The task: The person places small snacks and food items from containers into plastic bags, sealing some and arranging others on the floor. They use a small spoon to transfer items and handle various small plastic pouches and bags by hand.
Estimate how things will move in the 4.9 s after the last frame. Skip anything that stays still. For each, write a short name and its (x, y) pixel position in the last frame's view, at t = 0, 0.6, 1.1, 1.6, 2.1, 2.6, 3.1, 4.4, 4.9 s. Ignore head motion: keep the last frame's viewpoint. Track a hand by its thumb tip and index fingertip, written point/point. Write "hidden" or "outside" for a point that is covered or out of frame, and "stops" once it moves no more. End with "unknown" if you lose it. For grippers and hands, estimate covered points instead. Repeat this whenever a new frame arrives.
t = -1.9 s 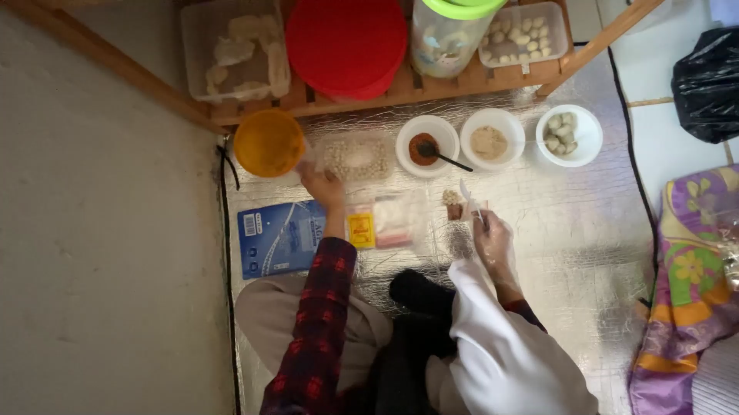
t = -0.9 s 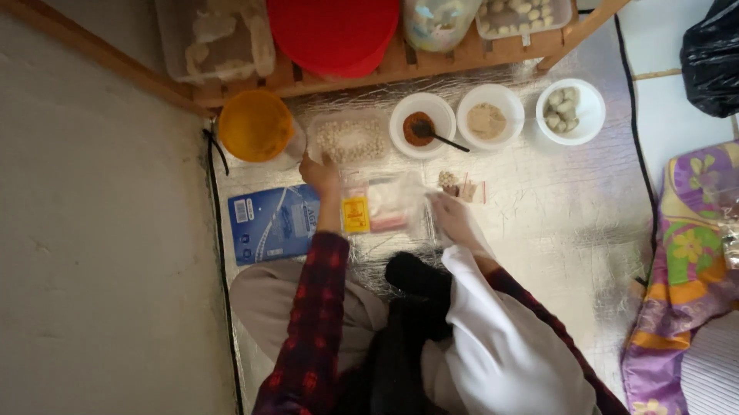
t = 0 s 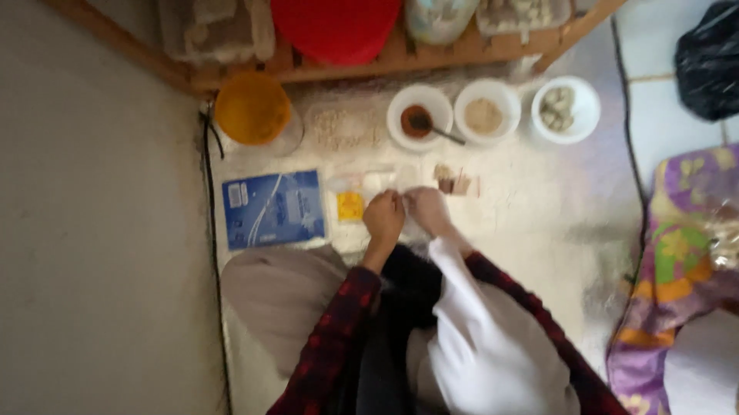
small clear zip bag: hidden (398, 191) (433, 193) (398, 191) (397, 214) (413, 212) (422, 210) (374, 208) (404, 201)
left hand: (399, 198)/(395, 201) (379, 214)/(374, 197) (374, 210)/(369, 198) (376, 194)/(369, 197) (394, 195)/(390, 193) (404, 193)/(403, 191) (419, 197)/(407, 190) (374, 202)/(375, 192) (403, 178)/(393, 176)
right hand: (409, 204)/(405, 197) (400, 183)/(399, 183) (439, 176)/(440, 167) (414, 198)/(419, 162) (398, 202)/(385, 134) (418, 194)/(413, 125) (423, 188)/(412, 119) (364, 208)/(365, 166) (435, 182)/(415, 152)

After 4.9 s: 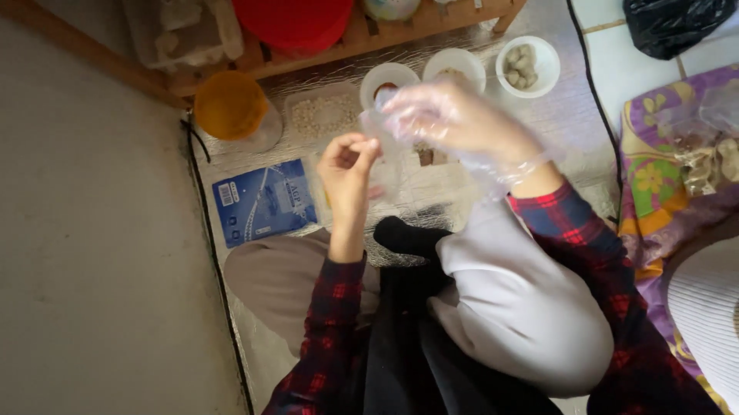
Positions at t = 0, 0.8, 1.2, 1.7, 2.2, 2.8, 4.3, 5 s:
small clear zip bag: (380, 161) (401, 153) (384, 155) (375, 175) (363, 178) (367, 178) (360, 173) (352, 183)
left hand: (375, 141)/(366, 140) (420, 149)/(402, 131) (400, 159)/(380, 136) (393, 181)/(373, 164) (378, 189)/(356, 172) (352, 171)/(358, 167) (383, 179)/(361, 175) (351, 190)/(352, 179)
right hand: (400, 131)/(379, 109) (403, 136)/(390, 123) (382, 141)/(374, 115) (379, 172)/(364, 147) (360, 173)/(347, 153) (360, 138)/(360, 120) (355, 161)/(353, 135) (366, 178)/(349, 165)

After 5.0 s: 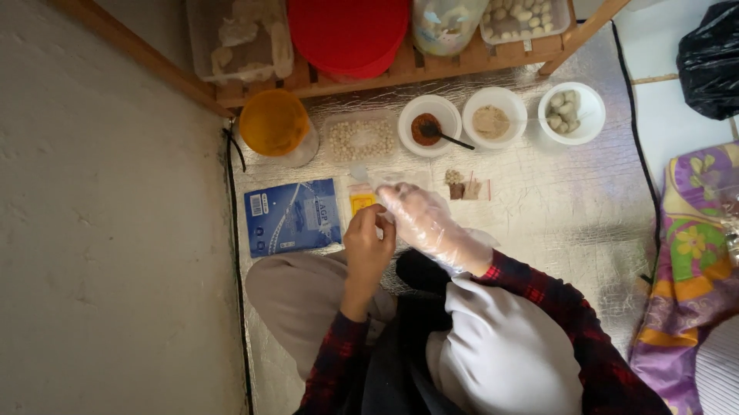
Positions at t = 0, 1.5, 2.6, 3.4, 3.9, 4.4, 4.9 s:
small clear zip bag: (385, 214) (384, 220) (374, 206) (369, 193) (391, 202) (300, 193) (286, 211)
round red lid: (349, 30) (349, 30) (349, 30) (349, 30) (349, 30) (349, 30) outside
left hand: (383, 221)/(385, 212) (399, 236)/(382, 195) (346, 201)/(345, 203) (351, 207)/(323, 185) (408, 215)/(396, 180) (321, 200)/(293, 172) (290, 217)/(271, 195)
right hand: (398, 211)/(384, 197) (385, 211)/(375, 193) (391, 193)/(388, 186) (394, 207)/(391, 174) (396, 202)/(393, 195) (384, 88)/(363, 57) (382, 32)/(356, 12)

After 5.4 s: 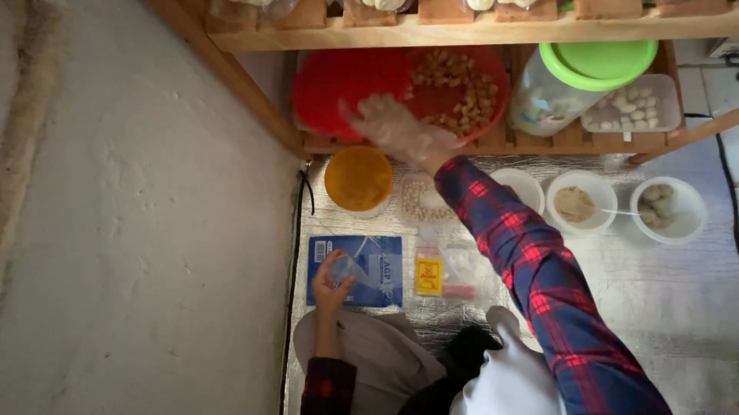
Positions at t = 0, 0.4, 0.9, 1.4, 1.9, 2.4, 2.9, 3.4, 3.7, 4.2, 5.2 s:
white plastic spoon: (436, 244) (436, 244) (443, 245) (484, 113) (434, 121) (445, 101) (474, 90) (467, 110) (464, 121) (443, 113) (437, 125)
small clear zip bag: (357, 266) (355, 266) (358, 266) (357, 262) (358, 266) (388, 199) (446, 98) (430, 94) (397, 138) (382, 163) (383, 165)
left hand: (358, 278)/(338, 252) (358, 278)/(338, 255) (363, 276)/(344, 252) (363, 274)/(349, 251) (366, 276)/(352, 253) (404, 204)/(391, 172) (468, 109)/(446, 83) (453, 98)/(429, 75) (424, 140)/(392, 116) (406, 166)/(378, 144) (407, 165)/(379, 145)
right hand: (356, 145)/(355, 122) (413, 180)/(416, 162) (440, 244)/(447, 246) (511, 101)/(519, 114) (429, 121)/(452, 125) (451, 103)/(463, 110) (500, 87)/(484, 87) (507, 82)/(499, 84) (463, 113)/(483, 119) (447, 103)/(439, 106) (450, 120)/(446, 130)

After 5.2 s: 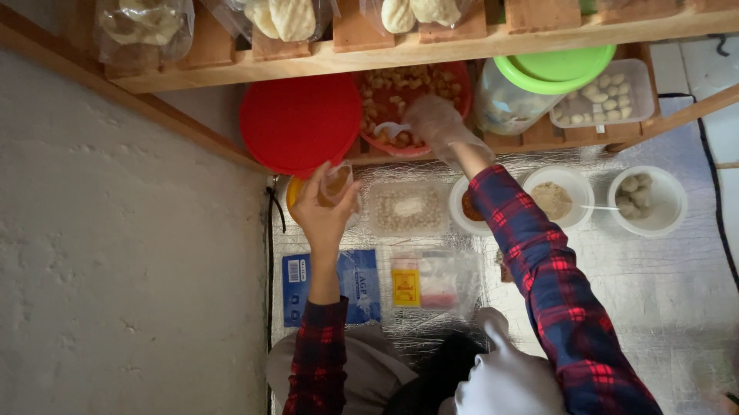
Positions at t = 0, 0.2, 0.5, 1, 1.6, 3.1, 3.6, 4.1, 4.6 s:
white plastic spoon: (400, 129) (402, 135) (398, 131) (418, 96) hidden (384, 162) (401, 162) (401, 124) (406, 119)
small clear zip bag: (337, 184) (339, 184) (340, 182) (385, 122) (398, 112) (328, 323) stops
round red lid: (300, 121) (300, 121) (300, 121) (300, 121) (300, 121) (388, 99) (407, 97) stops
left hand: (363, 183)/(331, 164) (364, 183)/(331, 164) (370, 182)/(335, 161) (406, 127)/(377, 99) (414, 108)/(408, 106) (322, 324)/(313, 307) stops
right hand: (411, 124)/(410, 134) (410, 128)/(401, 131) (411, 125)/(404, 128) (445, 94)/(434, 87) (427, 68)/(425, 82) (395, 153)/(392, 143) (403, 175)/(403, 127) (409, 129)/(410, 111) (338, 126)/(314, 119)

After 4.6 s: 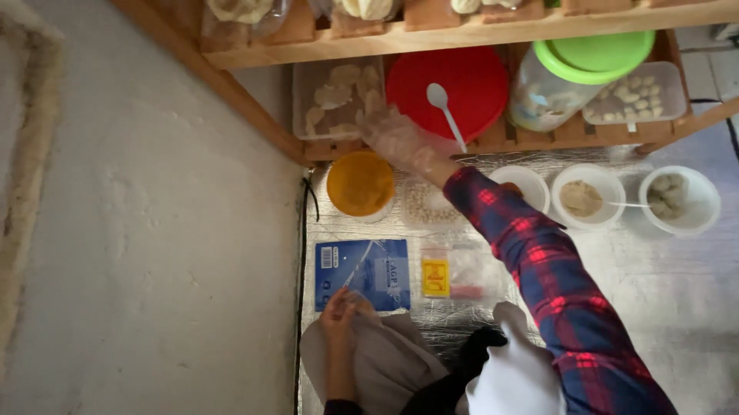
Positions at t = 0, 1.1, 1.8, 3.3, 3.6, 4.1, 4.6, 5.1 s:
small clear zip bag: (357, 307) (425, 250) (496, 260) (491, 278) (490, 274) (506, 281) (497, 275) (489, 268)
left hand: (355, 303)/(344, 288) (433, 252)/(403, 231) (473, 275)/(460, 248) (470, 286)/(451, 265) (463, 283)/(449, 270) (487, 280)/(470, 266) (472, 277)/(457, 266) (461, 278)/(447, 269)
right hand: (388, 112)/(367, 103) (416, 283)/(414, 229) (564, 273)/(549, 255) (516, 280)/(511, 263) (506, 283)/(506, 273) (525, 275)/(523, 275) (526, 293)/(528, 286) (549, 272)/(548, 277)

